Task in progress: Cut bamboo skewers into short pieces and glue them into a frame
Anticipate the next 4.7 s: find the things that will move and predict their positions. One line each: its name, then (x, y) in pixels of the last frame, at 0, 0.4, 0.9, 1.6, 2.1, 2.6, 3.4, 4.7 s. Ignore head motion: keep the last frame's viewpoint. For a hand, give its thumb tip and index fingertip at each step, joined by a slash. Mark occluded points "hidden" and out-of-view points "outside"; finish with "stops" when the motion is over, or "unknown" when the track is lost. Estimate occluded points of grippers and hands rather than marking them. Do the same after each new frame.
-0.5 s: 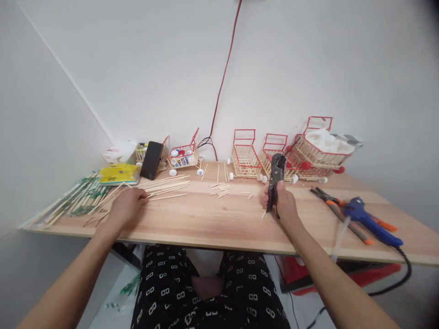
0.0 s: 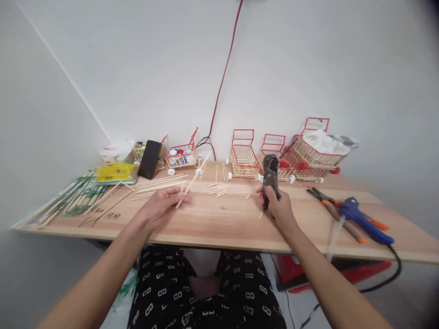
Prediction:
long bamboo skewer: (192, 181) (259, 193) (263, 188) (258, 186) (261, 184) (261, 184) (264, 181) (263, 179)
left hand: (187, 195)/(185, 195) (261, 203)/(259, 205) (259, 207)/(265, 210) (262, 200)/(260, 205) (259, 209)/(258, 207) (257, 205)/(259, 209) (255, 205)/(260, 208) (257, 204)/(256, 204)
right hand: (265, 186)/(258, 193) (259, 189)/(257, 196) (262, 187)/(262, 196) (256, 192)/(259, 200) stops

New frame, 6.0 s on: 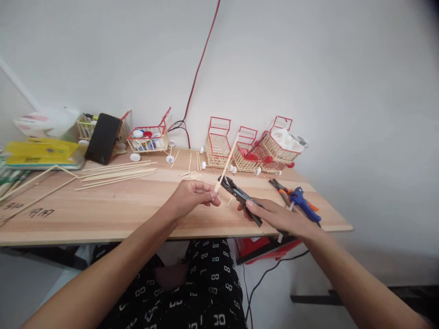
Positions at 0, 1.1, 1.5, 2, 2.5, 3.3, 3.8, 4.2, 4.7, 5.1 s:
black cutting pliers: (240, 196) (236, 199) (236, 199) (233, 198) (225, 204) (216, 204) (215, 204) (214, 205) (221, 196) (236, 169)
long bamboo skewer: (227, 164) (231, 172) (231, 173) (229, 176) (222, 183) (212, 185) (212, 184) (211, 185) (206, 186) (206, 186)
short bamboo piece: (217, 187) (221, 191) (220, 192) (220, 194) (213, 201) (203, 203) (203, 203) (202, 204) (192, 197) hidden
left hand: (218, 194)/(218, 197) (222, 199)/(221, 200) (222, 200)/(220, 201) (221, 201)/(220, 203) (214, 207)/(213, 210) (208, 209)/(204, 210) (206, 210)/(204, 210) (208, 212)/(204, 211) (196, 204)/(192, 204) (188, 178)/(189, 182)
right hand: (245, 204)/(240, 212) (241, 203)/(243, 219) (241, 202)/(244, 220) (238, 204)/(249, 221) (230, 208)/(244, 225) (219, 209)/(234, 225) (218, 211)/(232, 226) (218, 212)/(233, 227) (227, 200)/(240, 219) (244, 168)/(230, 184)

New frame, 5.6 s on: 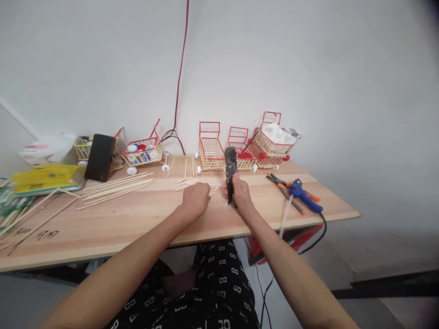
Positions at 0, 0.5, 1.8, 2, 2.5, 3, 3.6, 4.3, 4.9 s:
black cutting pliers: (230, 171) (231, 171) (242, 169) (240, 168) (233, 171) (232, 171) (232, 171) (232, 171) (231, 193)
long bamboo skewer: (213, 191) (212, 189) (228, 178) (227, 175) (224, 178) (224, 176) (223, 175) (223, 174) (206, 172)
short bamboo piece: hidden hidden (223, 191) (221, 188) (219, 190) (219, 190) (219, 190) (219, 190) (201, 188)
left hand: (207, 196)/(204, 195) (198, 191)/(199, 193) (226, 196)/(225, 200) (224, 194)/(221, 199) (223, 190)/(222, 196) (224, 191)/(221, 196) (222, 192)/(223, 195) (223, 192)/(221, 197) (202, 193)/(203, 200)
right hand: (236, 174)/(225, 189) (236, 176)/(226, 189) (228, 177)/(227, 181) (226, 177)/(224, 183) (221, 182)/(222, 190) (220, 182)/(223, 191) (220, 183)/(223, 190) (219, 183)/(223, 191) (233, 198)/(233, 208)

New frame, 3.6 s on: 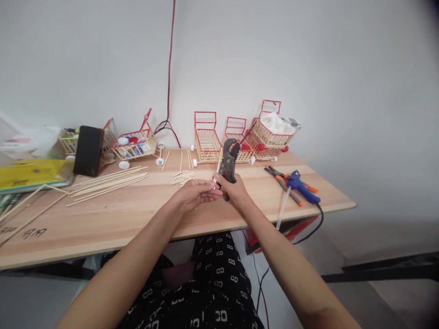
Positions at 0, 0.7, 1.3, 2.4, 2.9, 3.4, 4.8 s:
black cutting pliers: (228, 164) (228, 163) (227, 186) (221, 192) stops
long bamboo skewer: (219, 167) (219, 167) (201, 165) (211, 170) (213, 171) (212, 173) (213, 175)
short bamboo piece: (215, 183) (215, 183) (195, 181) (203, 187) stops
left hand: (218, 185)/(219, 188) (219, 186)/(217, 191) (197, 187)/(198, 194) (204, 195)/(204, 202) (203, 196)/(204, 204) (202, 198)/(203, 206) (200, 197)/(202, 208)
right hand: (216, 176)/(220, 183) (215, 176)/(219, 184) (229, 191)/(230, 201) (223, 193)/(230, 212) (226, 192)/(230, 212) (224, 194)/(232, 214) (224, 195)/(234, 215)

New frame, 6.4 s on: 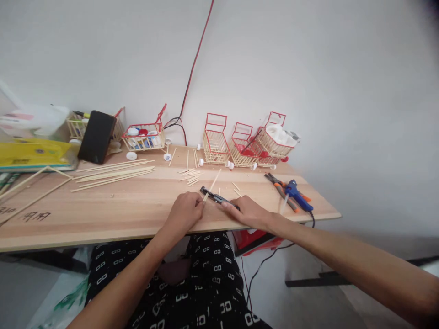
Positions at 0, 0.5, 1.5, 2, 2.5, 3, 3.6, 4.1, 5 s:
black cutting pliers: (217, 198) (216, 199) (214, 193) (214, 190) (221, 193) (217, 185) (204, 176) stops
long bamboo skewer: (213, 185) (211, 184) (208, 179) (208, 175) (212, 173) (208, 170) (201, 159) (203, 157) (207, 157)
short bamboo piece: (205, 197) (203, 197) (200, 193) (198, 189) (202, 186) (196, 183) (186, 170) (188, 167) (191, 168)
left hand: (202, 204)/(202, 215) (200, 203)/(200, 213) (198, 199)/(198, 209) (196, 194)/(195, 204) (199, 192)/(198, 202) (195, 182)/(196, 189) (186, 172)/(185, 181) (186, 170)/(188, 177) (189, 172)/(192, 175)
right hand: (222, 204)/(234, 218) (220, 204)/(233, 218) (218, 200)/(232, 212) (215, 197)/(228, 207) (223, 207)/(230, 209) (217, 198)/(229, 207) (206, 189)/(214, 199) stops

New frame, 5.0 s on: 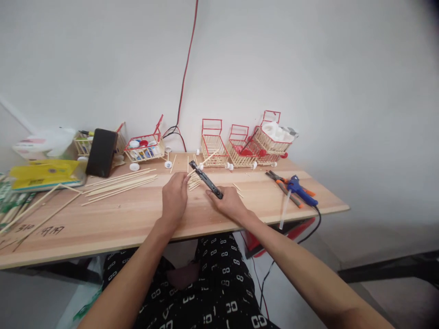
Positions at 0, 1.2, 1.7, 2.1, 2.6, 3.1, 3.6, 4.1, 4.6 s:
black cutting pliers: (206, 180) (266, 151) (265, 150) (272, 153) (272, 157) (270, 156) (244, 148) (219, 155) (216, 159)
long bamboo skewer: (204, 162) hidden hidden hidden hidden hidden (219, 172) (211, 173) (208, 177)
short bamboo piece: (190, 174) (192, 164) (238, 161) (244, 162) (246, 162) (245, 163) (228, 170) (214, 182) (212, 184)
left hand: (188, 177)/(191, 180) (191, 168)/(190, 173) (237, 162)/(231, 172) (233, 151)/(230, 158) (212, 147)/(216, 149) (213, 143)/(216, 144) (214, 167)/(215, 168) (216, 167)/(211, 163) (212, 168)/(208, 166)
right hand: (207, 191)/(215, 202) (254, 153)/(246, 159) (245, 155)/(240, 156) (253, 154)/(248, 159) (256, 154)/(251, 160) (253, 155)/(249, 160) (230, 160)/(228, 167) (211, 173)/(213, 176) (209, 174)/(210, 178)

